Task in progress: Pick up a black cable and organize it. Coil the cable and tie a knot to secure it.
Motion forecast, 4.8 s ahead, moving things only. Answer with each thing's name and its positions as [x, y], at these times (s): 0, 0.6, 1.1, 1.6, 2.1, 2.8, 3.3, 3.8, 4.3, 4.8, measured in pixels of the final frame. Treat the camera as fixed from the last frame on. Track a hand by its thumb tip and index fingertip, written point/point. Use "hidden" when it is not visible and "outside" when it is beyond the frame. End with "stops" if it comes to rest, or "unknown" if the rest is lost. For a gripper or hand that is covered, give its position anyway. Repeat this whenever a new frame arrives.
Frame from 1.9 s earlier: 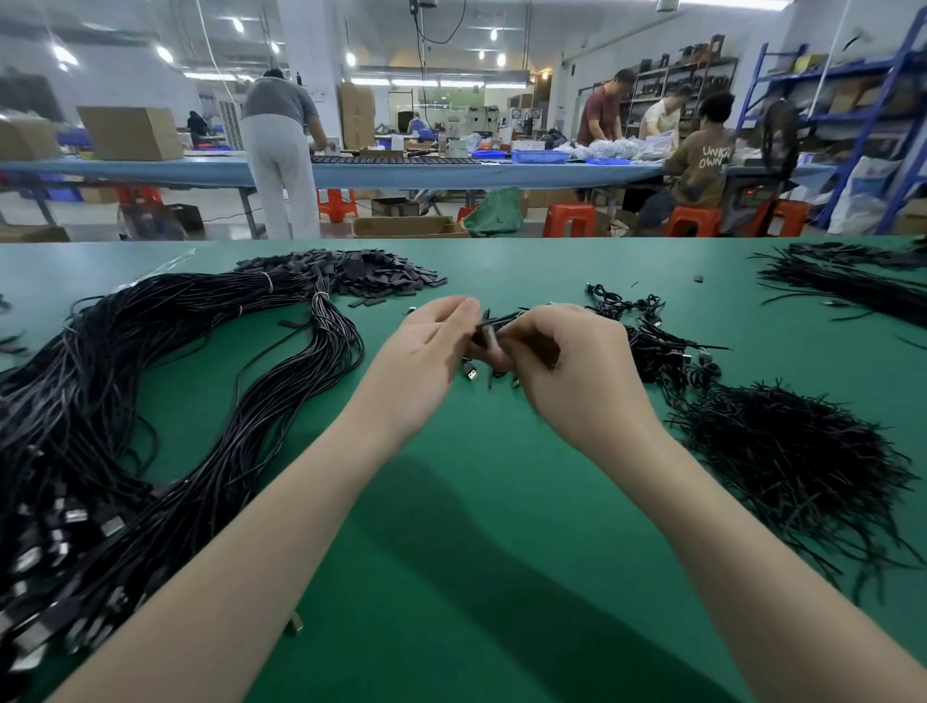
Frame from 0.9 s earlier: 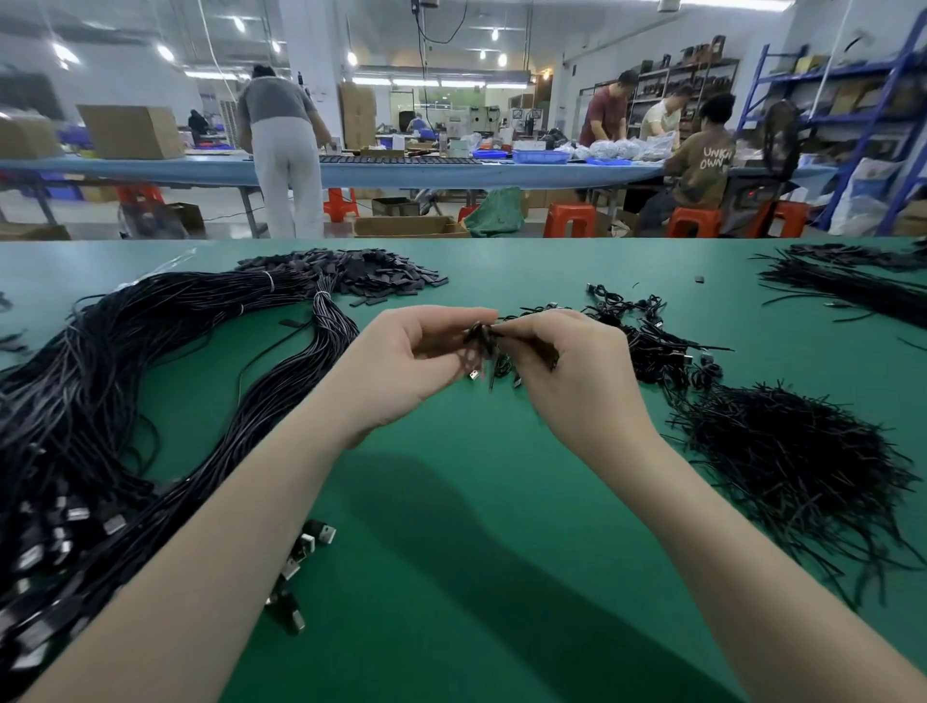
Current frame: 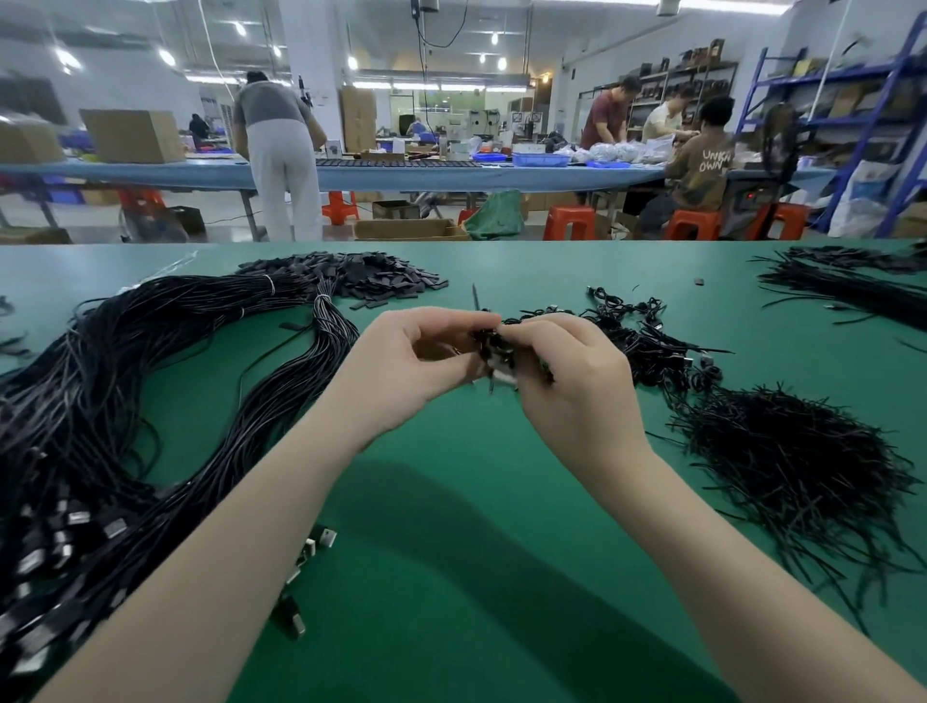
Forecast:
black USB cable: [492, 348] [491, 323] [463, 389] [578, 406] hidden hidden hidden hidden hidden hidden
black USB cable: hidden hidden hidden hidden [171, 257] [398, 429] [515, 322] [418, 402] [478, 298] [493, 286]
left hand: [486, 358]/[505, 320] [478, 350]/[504, 317] [475, 363]/[484, 368] [248, 413]/[226, 415] [118, 250]/[134, 255] [445, 328]/[443, 338] [379, 296]/[387, 282] [333, 226]/[335, 263] [431, 284]/[474, 310] [446, 289]/[493, 333]
right hand: [522, 342]/[510, 331] [532, 327]/[525, 316] [511, 374]/[493, 360] [579, 411]/[572, 386] [578, 416]/[571, 395] [416, 366]/[423, 307] [533, 323]/[533, 337] [443, 412]/[429, 436] [484, 320]/[453, 346] [512, 286]/[476, 320]

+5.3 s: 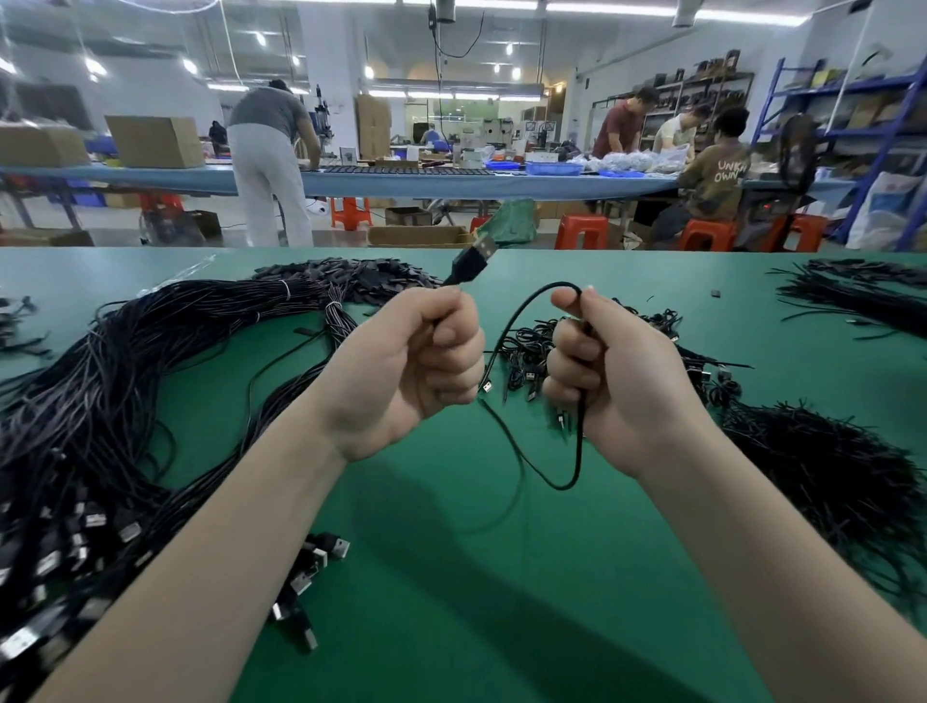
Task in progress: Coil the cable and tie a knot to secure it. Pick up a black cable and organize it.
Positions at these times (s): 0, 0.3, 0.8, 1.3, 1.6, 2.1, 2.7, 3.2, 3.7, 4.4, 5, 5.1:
black USB cable: [529, 302] [521, 295] [398, 355] [387, 322] [463, 352] [429, 351] [477, 370] [471, 367] [487, 359] [549, 508] [459, 314] [458, 314]
left hand: [462, 302]/[437, 348] [492, 317]/[536, 391] [379, 232]/[383, 298] [367, 227]/[424, 240] [467, 343]/[487, 387] [442, 277]/[456, 301] [482, 306]/[496, 346] [487, 310]/[510, 336] [505, 351]/[533, 364] [530, 496]/[516, 504] [460, 326]/[467, 355] [462, 325]/[462, 354]
right hand: [582, 292]/[553, 303] [566, 292]/[535, 311] [470, 411]/[477, 451] [439, 433]/[436, 469] [522, 323]/[517, 365] [462, 390]/[443, 410] [486, 360]/[469, 379] [484, 352]/[459, 385] [482, 379]/[489, 411] [578, 518]/[591, 515] [737, 435]/[761, 441] [742, 430]/[755, 438]

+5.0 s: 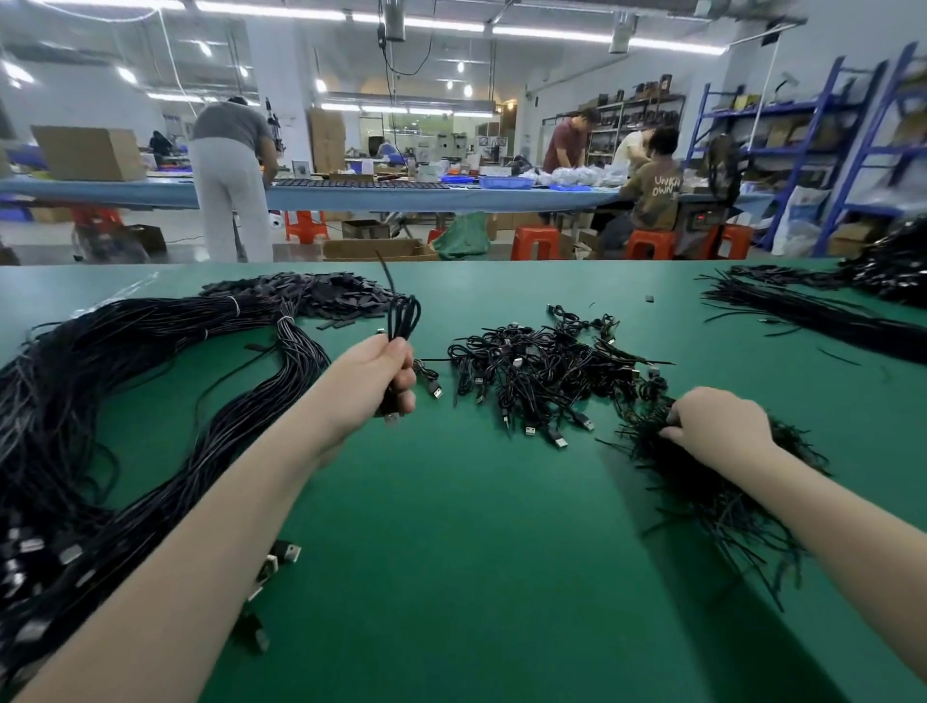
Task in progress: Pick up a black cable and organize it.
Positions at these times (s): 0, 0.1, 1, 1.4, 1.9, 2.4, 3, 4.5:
black USB cable: [400, 326] [398, 326] [457, 370] [496, 437] [416, 329] [426, 343] [424, 361] [428, 376]
black twist tie: hidden hidden [466, 368] [488, 422] [429, 346] [434, 358] [436, 359] hidden
left hand: [402, 338]/[408, 364] [403, 336]/[403, 363] [468, 387]/[442, 417] [489, 433]/[463, 437] [421, 339]/[422, 370] [426, 352]/[422, 386] [420, 344]/[435, 377] [410, 359]/[448, 352]
right hand: [659, 426]/[680, 430] [663, 421]/[675, 428] [472, 372]/[469, 368] [482, 409]/[490, 411] [433, 351]/[431, 354] [435, 366]/[431, 371] [442, 359]/[438, 369] [447, 364]/[447, 366]

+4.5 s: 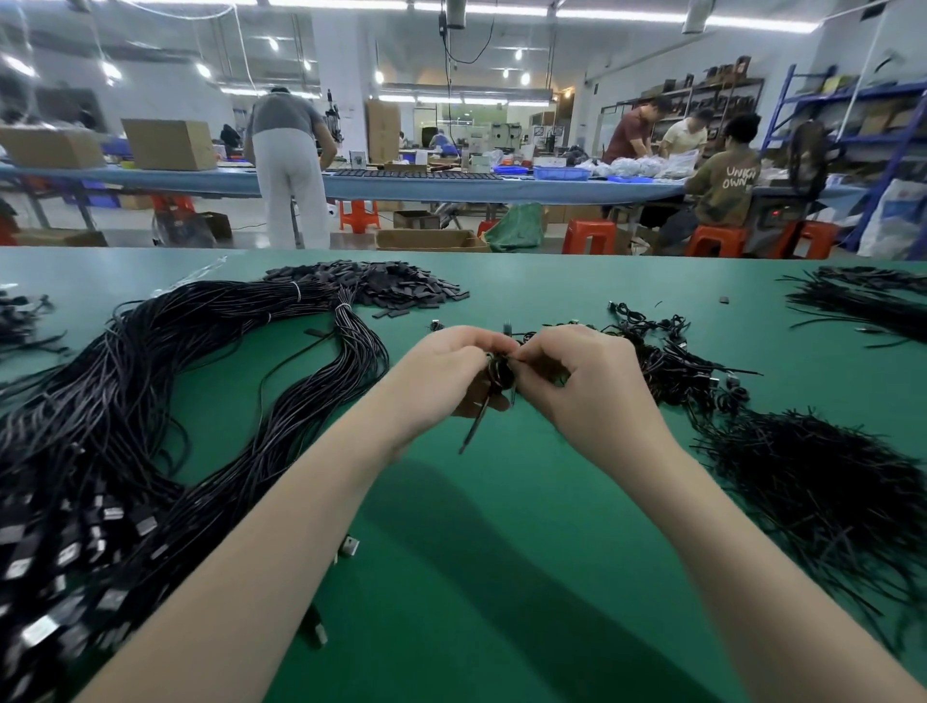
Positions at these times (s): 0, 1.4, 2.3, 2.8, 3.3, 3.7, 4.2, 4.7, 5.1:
black USB cable: [497, 375] [507, 356] [495, 364] [611, 414] hidden hidden hidden hidden hidden
black USB cable: hidden hidden hidden hidden hidden [241, 265] [239, 239] [279, 233] [498, 389]
left hand: [479, 356]/[521, 351] [506, 355]/[523, 325] [495, 336]/[479, 388] [292, 454]/[246, 443] [269, 453]/[246, 457] [207, 259]/[210, 269] [174, 226]/[195, 232] [229, 193]/[238, 203] [381, 248]/[393, 261]
right hand: [519, 363]/[519, 365] [516, 356]/[509, 347] [510, 355]/[511, 355] [598, 412]/[627, 379] [589, 421]/[604, 385] [588, 423]/[603, 385] [587, 422]/[602, 384] [587, 424]/[600, 386] [540, 379]/[571, 321]

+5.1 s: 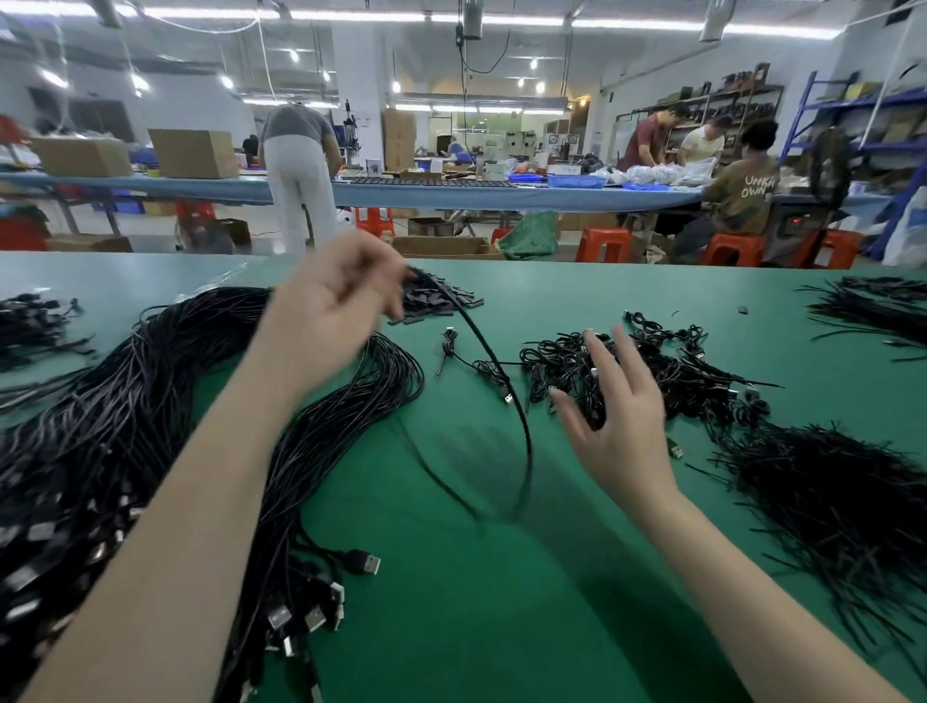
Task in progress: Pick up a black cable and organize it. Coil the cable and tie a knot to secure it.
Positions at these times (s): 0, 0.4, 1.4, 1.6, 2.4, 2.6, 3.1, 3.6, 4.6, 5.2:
black USB cable: [514, 399] [621, 475] [610, 476] [609, 494] [430, 416] [446, 330] [436, 394] [472, 355] [491, 365] [503, 397]
left hand: [401, 258]/[413, 271] [510, 368]/[481, 362] [408, 274]/[457, 289] [399, 244]/[411, 277] [487, 375]/[488, 447] [444, 276]/[494, 297] [475, 345]/[500, 374] [472, 275]/[486, 299] [504, 310]/[527, 343] [498, 368]/[502, 388]
right hand: [555, 388]/[586, 331] [526, 394]/[494, 363] [505, 426]/[509, 458] [479, 438]/[492, 482] [507, 352]/[534, 395] [483, 357]/[460, 382] [516, 341]/[516, 384] [501, 357]/[474, 374] [482, 368]/[492, 401] [497, 405]/[511, 436]

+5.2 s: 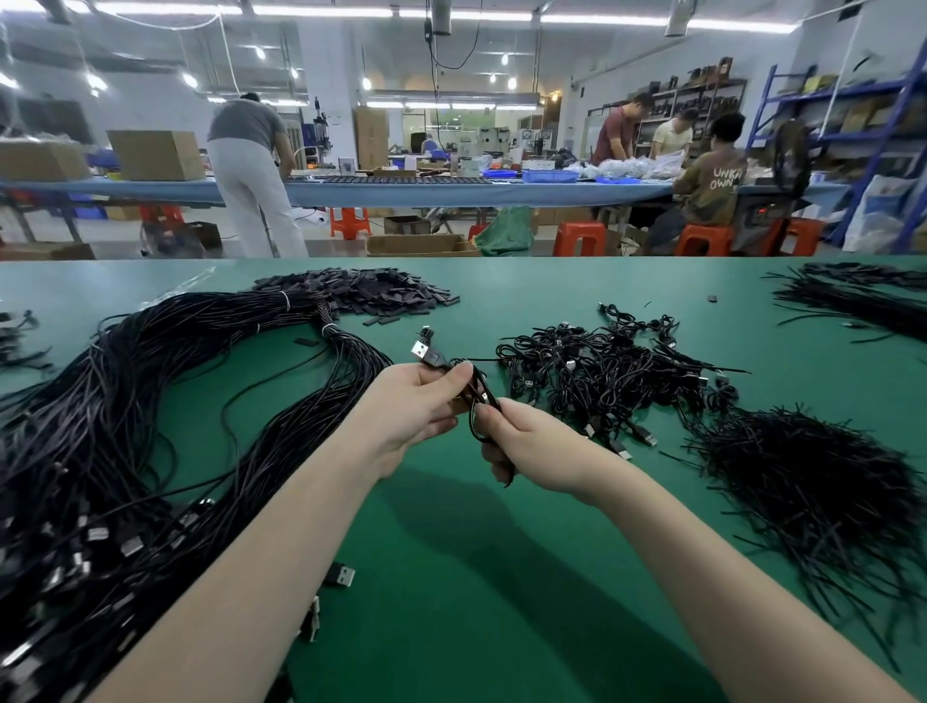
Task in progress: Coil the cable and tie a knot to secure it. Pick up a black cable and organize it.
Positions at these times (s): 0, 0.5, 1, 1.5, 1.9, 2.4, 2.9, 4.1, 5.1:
black USB cable: [478, 394] [479, 400] [481, 402] [532, 445] [585, 560] [531, 458] [476, 359] [518, 417] [470, 341]
black twist tie: hidden hidden hidden hidden hidden hidden hidden [503, 399] [473, 360]
left hand: [472, 365]/[477, 385] [482, 361]/[474, 410] [477, 375]/[476, 406] [533, 448]/[538, 410] [537, 569]/[522, 575] [516, 450]/[504, 458] [468, 364]/[455, 393] [508, 414]/[493, 411] [463, 347]/[470, 354]
right hand: [473, 402]/[487, 433] [446, 421]/[493, 445] [478, 422]/[491, 454] [523, 462]/[559, 487] [577, 568]/[613, 594] [645, 394]/[625, 364] [726, 440]/[730, 436] [493, 395]/[494, 396] [474, 363]/[480, 368]

